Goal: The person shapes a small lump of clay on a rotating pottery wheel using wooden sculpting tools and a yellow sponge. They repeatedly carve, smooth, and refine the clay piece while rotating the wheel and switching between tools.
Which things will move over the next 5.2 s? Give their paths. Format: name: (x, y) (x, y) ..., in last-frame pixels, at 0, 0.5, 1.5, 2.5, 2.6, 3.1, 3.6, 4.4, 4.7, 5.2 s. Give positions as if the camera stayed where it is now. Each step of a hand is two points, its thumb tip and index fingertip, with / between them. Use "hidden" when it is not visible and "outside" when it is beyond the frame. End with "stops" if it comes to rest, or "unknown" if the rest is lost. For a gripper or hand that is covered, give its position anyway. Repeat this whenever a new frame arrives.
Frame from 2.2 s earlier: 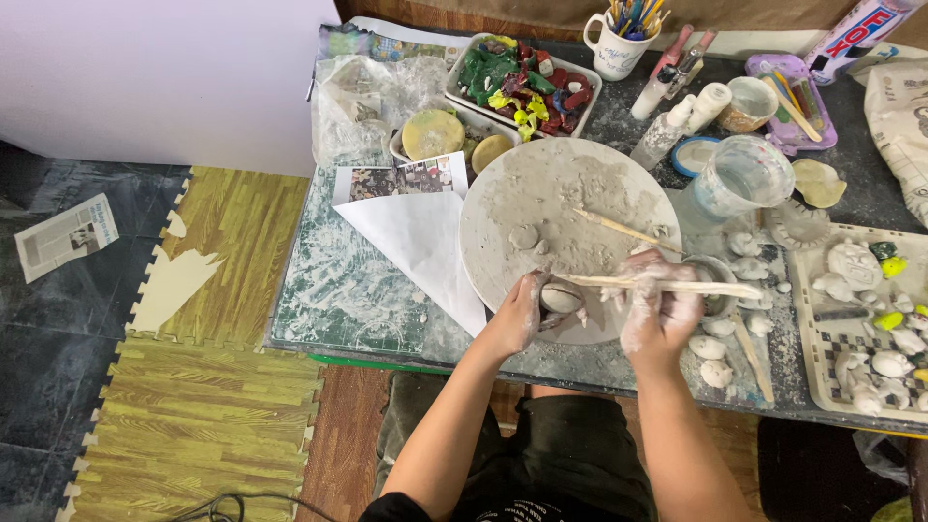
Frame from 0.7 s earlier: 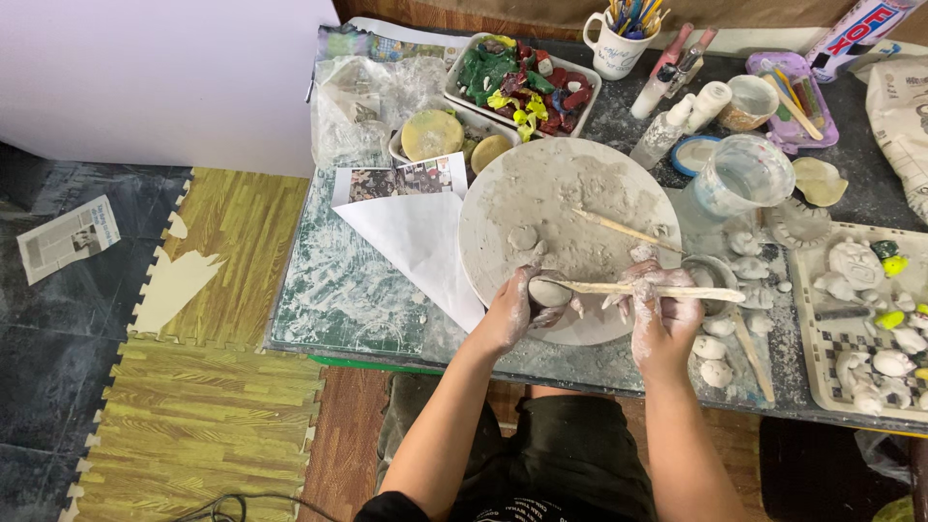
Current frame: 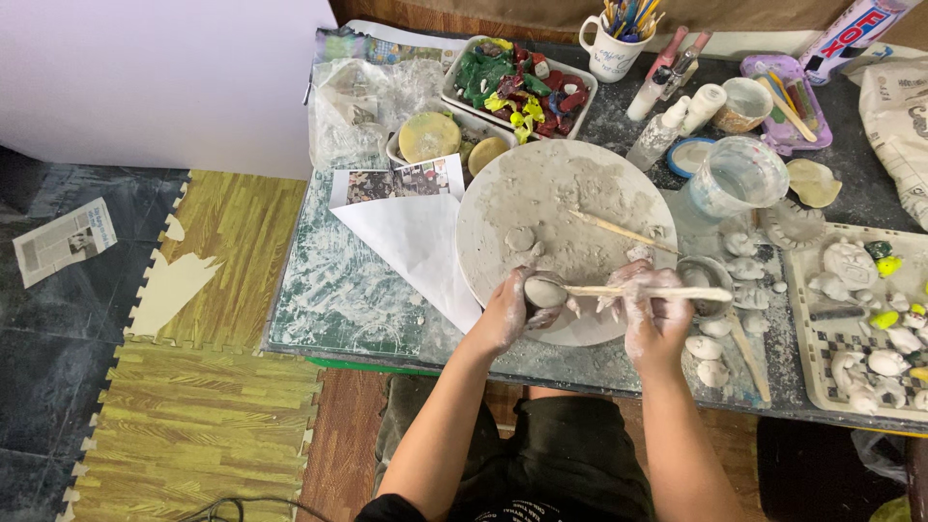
grooved oval clay lump: (545, 291) (558, 273) (569, 278) (559, 275) (553, 274) (560, 279) (555, 274) (550, 275) (539, 272) (522, 273)
thick wooden sculpting tool: (644, 291) (654, 264) (611, 248) stops
yellow half-round sponge: (487, 155) (487, 155) (487, 155) (487, 155) (487, 155) (487, 155) (487, 155) (542, 110) (613, 193) (788, 291)
left hand: (521, 252)/(563, 283) (547, 257)/(565, 245) (542, 262)/(564, 249) (524, 240)/(577, 236) (530, 241)/(581, 237) (537, 242)/(586, 242) (533, 242)/(582, 229) (522, 238)/(575, 234) (514, 236)/(561, 232) (497, 244)/(540, 239)
right hand: (627, 275)/(631, 276) (637, 263)/(643, 240) (566, 307)/(593, 238) (538, 293)/(584, 232) (535, 291)/(579, 229) (658, 258)/(652, 249) (498, 149)/(485, 115) (544, 105)/(536, 90) (634, 222)/(622, 169) (787, 291)/(807, 272)

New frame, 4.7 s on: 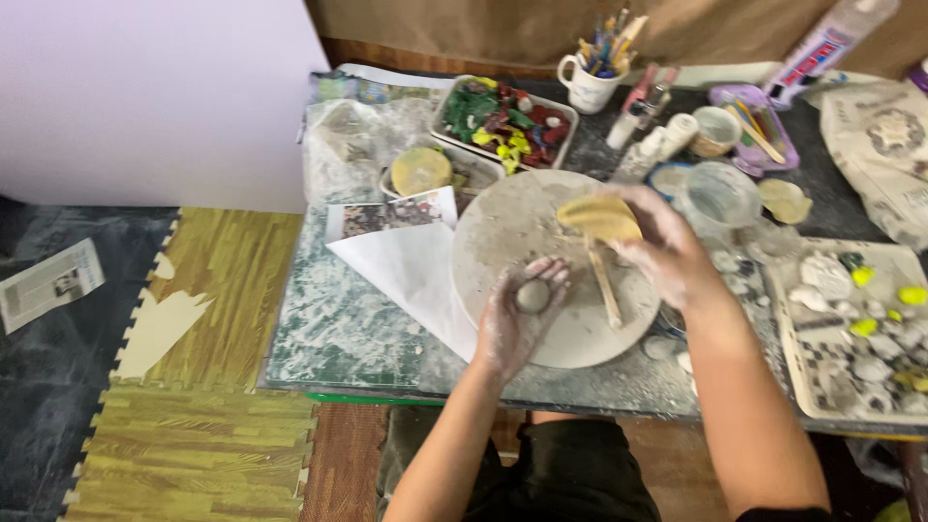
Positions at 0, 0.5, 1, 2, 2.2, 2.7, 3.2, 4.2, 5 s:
grooved oval clay lump: (532, 296) (515, 297) (510, 299) (526, 293) (535, 290) stops
yellow half-round sponge: (599, 218) (771, 305) (789, 240) (749, 214) (704, 258) (645, 297) (588, 307) (573, 311) (556, 309)
left hand: (506, 262)/(551, 255) (490, 270)/(531, 263) (484, 273)/(522, 267) (506, 267)/(542, 263) (518, 266)/(550, 257) (515, 266)/(554, 255) stops
right hand: (621, 244)/(606, 195) (770, 304)/(788, 285) (788, 248)/(809, 226) (765, 216)/(774, 196) (716, 264)/(722, 233) (639, 287)/(643, 283) (585, 317)/(590, 289) (568, 326)/(565, 296) (557, 330)/(545, 303)

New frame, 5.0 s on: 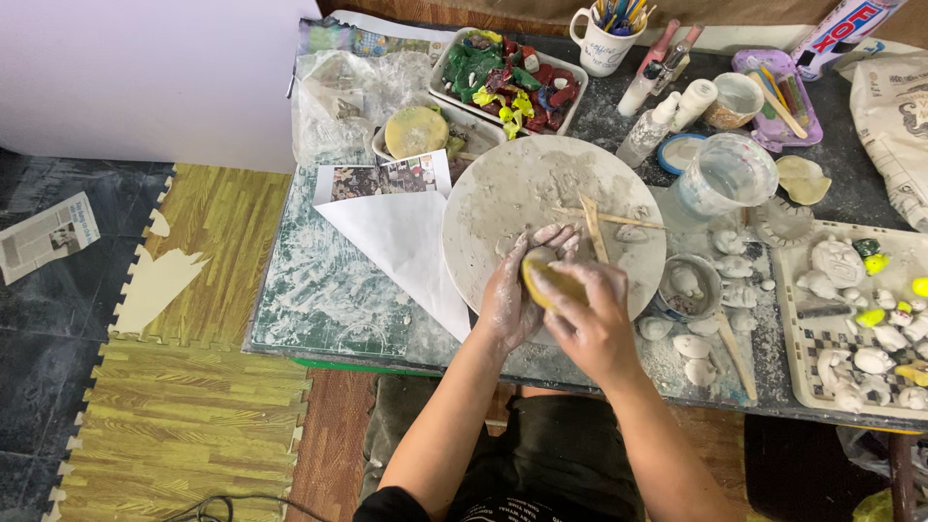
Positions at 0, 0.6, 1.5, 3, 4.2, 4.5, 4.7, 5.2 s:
grooved oval clay lump: (538, 264) (538, 264) (536, 264) (537, 264) (539, 274) (537, 279) stops
yellow half-round sponge: (552, 284) (579, 281) (592, 276) (573, 277) (628, 295) (629, 301) stops
left hand: (520, 237)/(558, 230) (521, 236)/(562, 227) (517, 235)/(559, 228) (519, 237)/(563, 226) (518, 242)/(558, 226) (494, 242)/(555, 226) (487, 253)/(540, 228) (481, 264)/(538, 233)
right hand: (552, 305)/(541, 278) (568, 300)/(566, 270) (577, 280)/(574, 265) (566, 286)/(558, 269) (633, 308)/(623, 282) (634, 313)/(626, 288) (634, 309)/(630, 283) (599, 307)/(622, 275)

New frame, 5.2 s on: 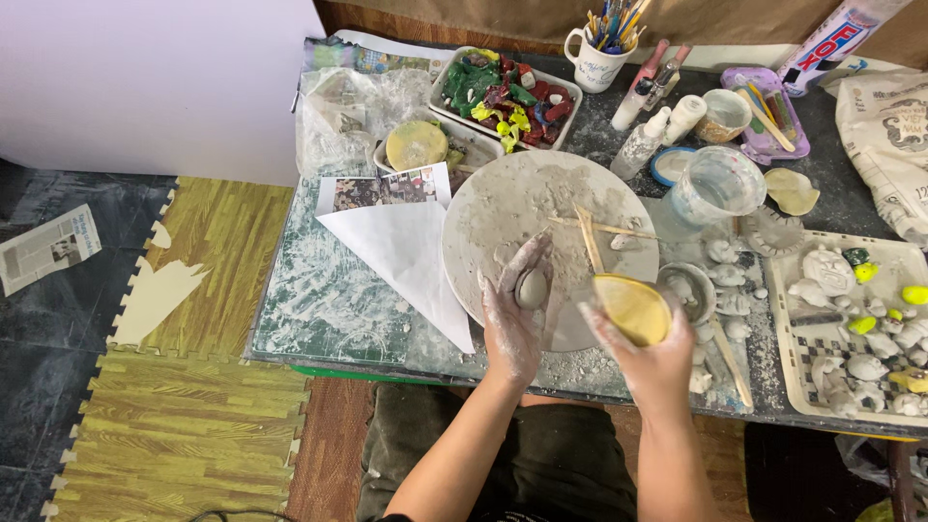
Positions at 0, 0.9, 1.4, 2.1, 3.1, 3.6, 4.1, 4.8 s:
grooved oval clay lump: (531, 289) (529, 300) (526, 303) hidden (525, 286) (525, 286) (525, 286) (500, 275)
yellow half-round sponge: (632, 309) (567, 296) (567, 296) (552, 304) (621, 291) (558, 278) (537, 290) (589, 292)
left hand: (479, 273)/(536, 243) (490, 294)/(523, 243) (489, 292)/(515, 242) (486, 277)/(499, 249) (509, 330)/(491, 282) (465, 301)/(451, 262) (486, 313)/(472, 272) (512, 293)/(486, 257)
right hand: (596, 315)/(618, 284) (543, 319)/(558, 276) (547, 320)/(555, 275) (536, 320)/(562, 283) (617, 293)/(619, 288) (568, 276)/(583, 251) (557, 285)/(571, 267) (614, 287)/(596, 274)

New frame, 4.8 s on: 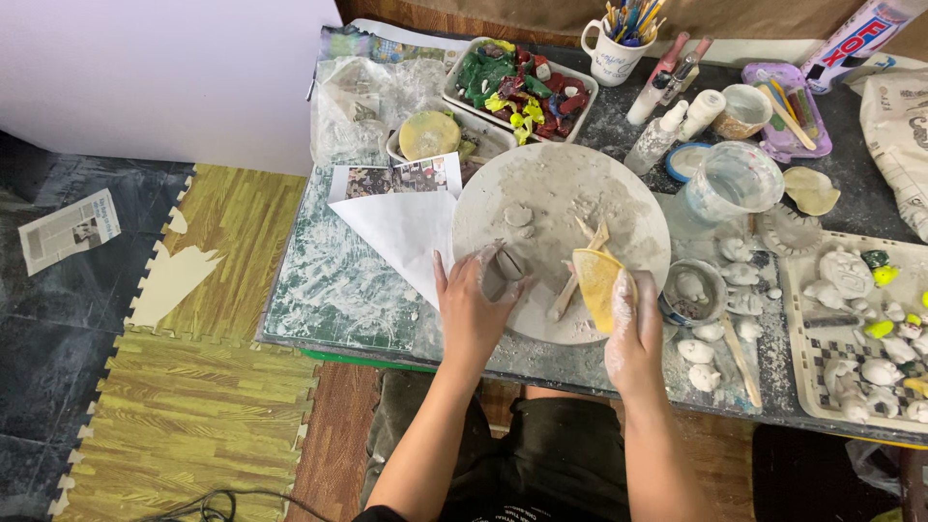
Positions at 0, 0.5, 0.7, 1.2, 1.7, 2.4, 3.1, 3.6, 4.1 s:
grooved oval clay lump: (509, 264) (532, 279) (524, 279) (537, 276) (544, 276) (543, 268) (555, 270) (566, 274) (570, 287)
yellow half-round sponge: (599, 287) (570, 276) (546, 293) (551, 312) (559, 307) (573, 319) (610, 293) (626, 291) (604, 320)
left hand: (521, 286)/(496, 250) (522, 294)/(530, 263) (516, 294)/(533, 260) (524, 294)/(536, 260) (529, 294)/(544, 260) (519, 279)/(545, 263) (533, 299)/(547, 253) (556, 309)/(540, 237) (559, 322)/(550, 246)
right hand: (624, 283)/(606, 269) (570, 291)/(572, 266) (550, 315)/(549, 292) (552, 340)/(553, 315) (557, 343)/(555, 313) (585, 329)/(585, 313) (613, 317)/(625, 291) (627, 315)/(641, 292) (617, 333)/(620, 320)

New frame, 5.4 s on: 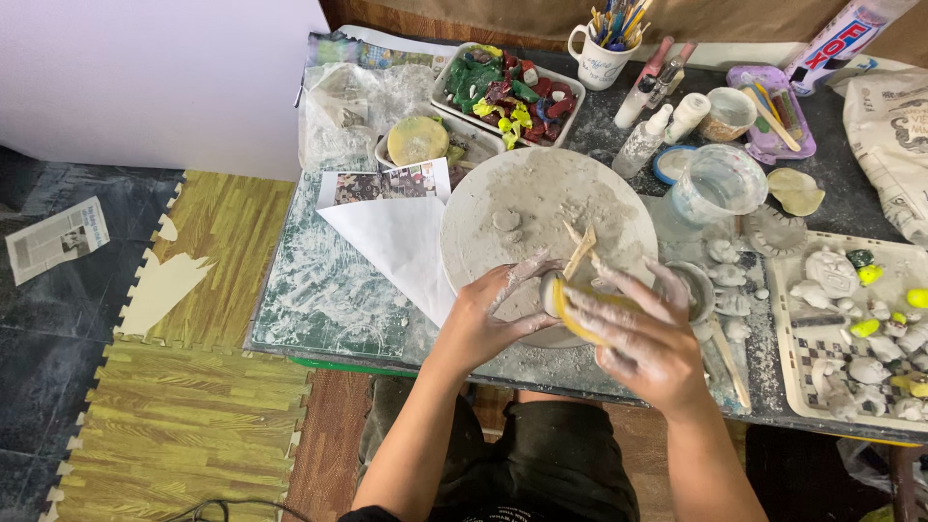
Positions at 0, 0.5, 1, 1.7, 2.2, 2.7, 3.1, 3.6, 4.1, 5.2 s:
grooved oval clay lump: (551, 293) (554, 296) (553, 294) (549, 292) (538, 279) (539, 281) (528, 276) (516, 261) (513, 258) (520, 276)
yellow half-round sponge: (583, 313) (576, 293) (637, 328) (634, 285) (570, 281) (582, 285) (588, 312) (565, 307) (560, 322) (661, 309)
left hand: (552, 324)/(541, 258) (556, 326)/(540, 261) (555, 326)/(542, 264) (549, 317)/(530, 249) (541, 305)/(513, 230) (530, 288)/(539, 246) (506, 273)/(536, 252) (517, 273)/(504, 233) (524, 283)/(491, 232) (530, 319)/(487, 258)
right hand: (586, 347)/(584, 322) (582, 311)/(581, 292) (654, 339)/(650, 320) (638, 306)/(653, 276) (578, 307)/(576, 281) (590, 305)/(594, 286) (602, 329)/(603, 310) (568, 319)/(579, 286) (574, 322)/(556, 296) (682, 311)/(663, 281)

